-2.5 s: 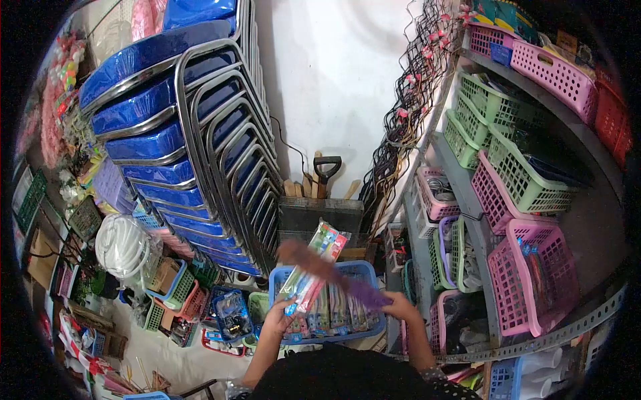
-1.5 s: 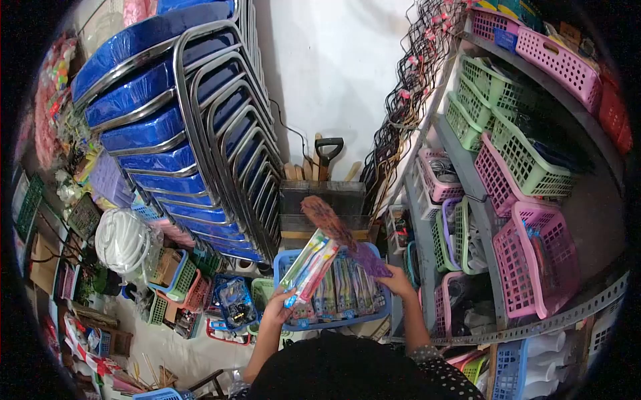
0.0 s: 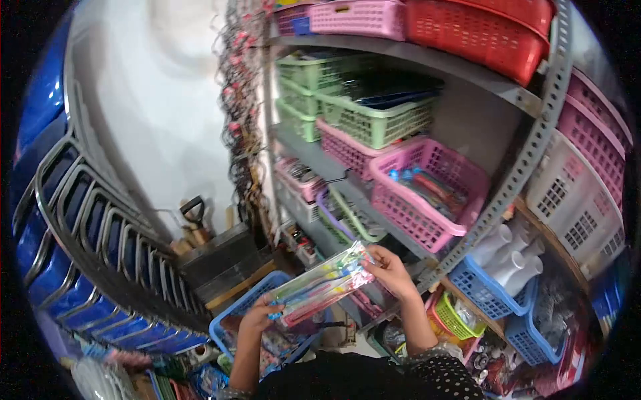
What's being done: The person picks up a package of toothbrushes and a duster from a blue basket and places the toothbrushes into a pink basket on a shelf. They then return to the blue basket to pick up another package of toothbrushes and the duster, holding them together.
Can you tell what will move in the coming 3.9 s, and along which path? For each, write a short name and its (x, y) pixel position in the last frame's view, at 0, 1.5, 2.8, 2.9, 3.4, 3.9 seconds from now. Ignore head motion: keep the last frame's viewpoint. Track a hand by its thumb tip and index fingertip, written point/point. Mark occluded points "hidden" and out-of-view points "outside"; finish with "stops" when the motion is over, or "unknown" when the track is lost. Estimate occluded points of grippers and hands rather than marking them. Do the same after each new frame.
toothbrush packs with green and red tops: (320, 285) (431, 184) hidden hidden hidden hidden
left hand: (282, 307)/(285, 293) (408, 170)/(418, 169) (278, 264)/(275, 253) (256, 296)/(252, 288) (254, 351)/(250, 348) (260, 325)/(256, 320)
right hand: (363, 265)/(361, 254) (445, 192)/(458, 187) (325, 250)/(321, 241) (303, 273)/(298, 265) (272, 315)/(273, 312) (271, 317)/(275, 308)

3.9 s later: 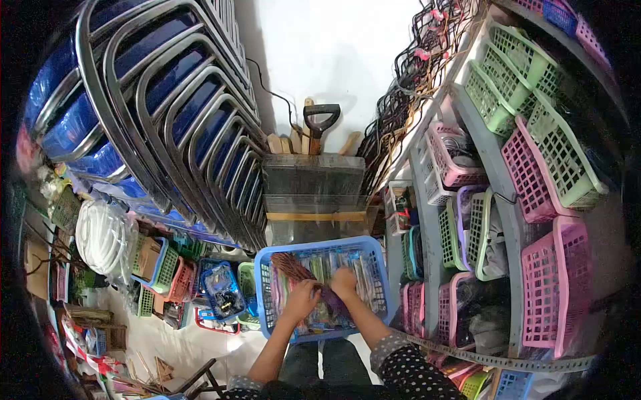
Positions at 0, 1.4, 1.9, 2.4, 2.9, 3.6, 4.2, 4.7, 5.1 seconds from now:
brown and purple duster: (311, 282) (373, 259) (346, 260) (363, 243) (325, 285) (355, 249) (379, 226) (397, 230) (397, 238)
toothbrush packs with blue tops: hidden (271, 270) (302, 266) (324, 279) (337, 275) (330, 291) (326, 293) (341, 294) (342, 294)
left hand: (319, 292)/(318, 284) (238, 298)/(250, 287) (266, 293)/(279, 282) (297, 307)/(304, 294) (307, 313)/(310, 299) (310, 321)/(312, 306) (310, 330)/(306, 312) (299, 336)/(295, 315) (306, 320)/(315, 306)
right hand: (330, 279)/(341, 272) (367, 320)/(379, 306) (371, 324)/(379, 312) (388, 314)/(395, 305) (382, 328)/(389, 320) (391, 315)/(397, 308) (378, 285)/(378, 280) (368, 276)/(364, 268) (371, 290)/(368, 276)

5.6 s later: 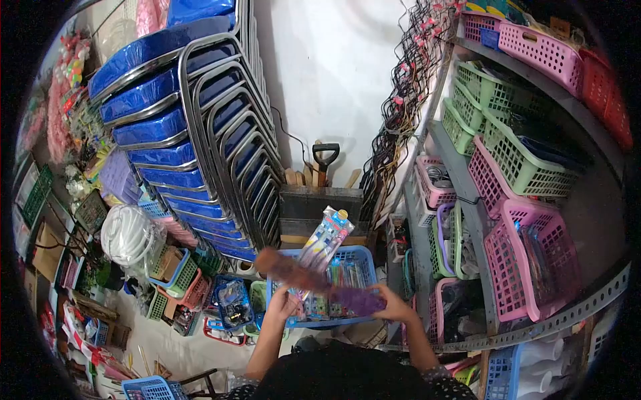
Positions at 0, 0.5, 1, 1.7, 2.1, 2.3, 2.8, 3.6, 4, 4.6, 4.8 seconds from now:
brown and purple duster: (322, 286) (345, 256) (322, 296) (356, 248) (357, 249) (315, 299) (336, 272) (327, 295) stops
toothbrush packs with blue tops: (319, 251) (316, 256) (315, 247) (312, 264) (309, 265) (310, 253) (270, 268) (317, 281) (431, 289) (563, 221) (563, 229)
left hand: (287, 282)/(299, 283) (289, 275)/(298, 274) (287, 281)/(295, 273) (291, 286)/(299, 279) (288, 286)/(298, 280) (278, 283)/(284, 277) (244, 291)/(253, 282) (272, 279)/(284, 274) (392, 269)/(396, 272) (555, 214)/(553, 220) (568, 215)/(563, 220)
right hand: (371, 312)/(368, 291) (375, 299)/(373, 289) (375, 311)/(370, 299) (380, 293)/(380, 280) (378, 294)/(379, 282) (363, 319)/(356, 307) (353, 295)/(357, 283) (377, 274)/(365, 271) (474, 309)/(488, 302) (585, 223)/(599, 217) (588, 221)/(601, 221)

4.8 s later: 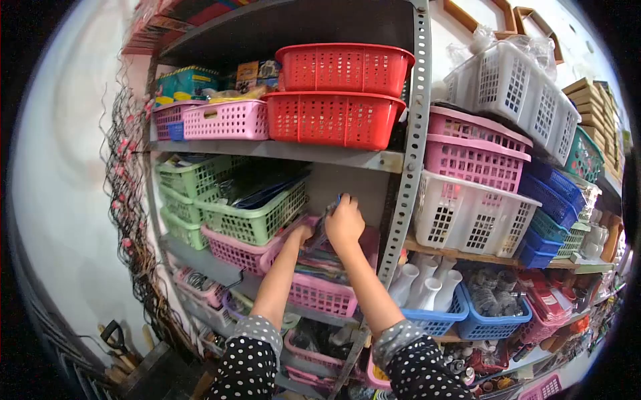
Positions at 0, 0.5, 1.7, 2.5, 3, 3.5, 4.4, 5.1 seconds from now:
brown and purple duster: outside outside outside outside outside outside (203, 381) outside
left hand: (316, 214)/(316, 219) (318, 225)/(309, 226) (258, 274)/(258, 262) outside outside outside unknown
right hand: (334, 211)/(345, 199) (348, 223)/(370, 215) (303, 238)/(301, 224) outside outside/(240, 398) outside outside outside

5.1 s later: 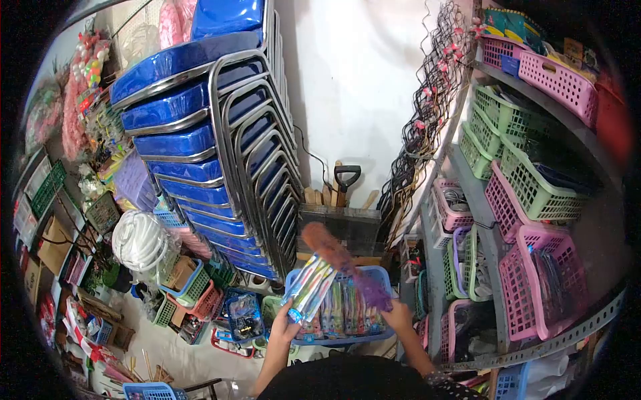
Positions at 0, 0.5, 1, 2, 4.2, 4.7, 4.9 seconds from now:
brown and purple duster: (350, 268) (355, 297) (350, 320) (356, 267) (324, 300) (339, 276) (304, 323)
multicolored toothbrush packs: (314, 282) (339, 287) (345, 283) (335, 295) (308, 275) (294, 290) (297, 283)
left hand: (291, 301)/(299, 296) (316, 314)/(320, 310) (335, 323)/(333, 312) (318, 315)/(324, 309) (281, 304)/(285, 298) (275, 308)/(280, 305) (270, 312)/(275, 307)
right hand: (379, 313)/(385, 302) (399, 324)/(401, 312) (403, 327)/(403, 316) (390, 305)/(393, 298) (368, 318)/(373, 309) (361, 323)/(368, 316) (352, 331)/(354, 320)

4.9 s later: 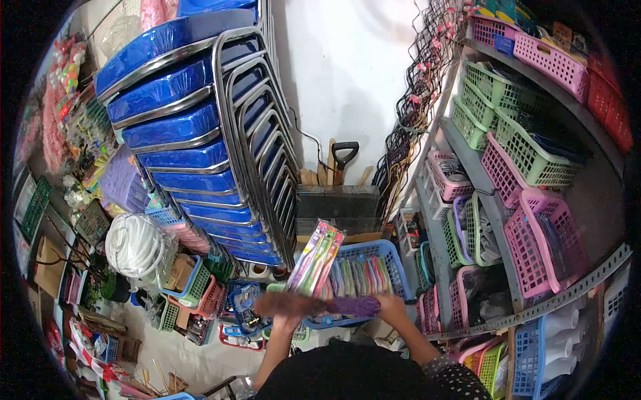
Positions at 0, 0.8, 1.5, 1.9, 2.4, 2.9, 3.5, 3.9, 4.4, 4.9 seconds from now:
brown and purple duster: (320, 306) (328, 290) (350, 283) (360, 289) stops
multicolored toothbrush packs: (314, 264) (319, 266) (297, 275) (333, 272) (466, 255) (566, 223) (544, 237) (544, 236) hidden hidden
left hand: (290, 299)/(293, 293) (297, 298)/(301, 292) (278, 304)/(284, 298) (306, 294)/(314, 285) (430, 246)/(438, 240) (550, 196)/(548, 188) (539, 221)/(533, 212) (545, 216)/(544, 212) (461, 235)/(465, 225) (345, 289)/(343, 283)
right hand: (374, 307)/(374, 295) (378, 307)/(382, 301) (381, 297)/(387, 289) (395, 272)/(394, 268) (509, 267)/(508, 261) (574, 251)/(586, 253) (556, 250)/(556, 257) (558, 247)/(552, 261) (521, 253)/(524, 249) (385, 277)/(387, 274)

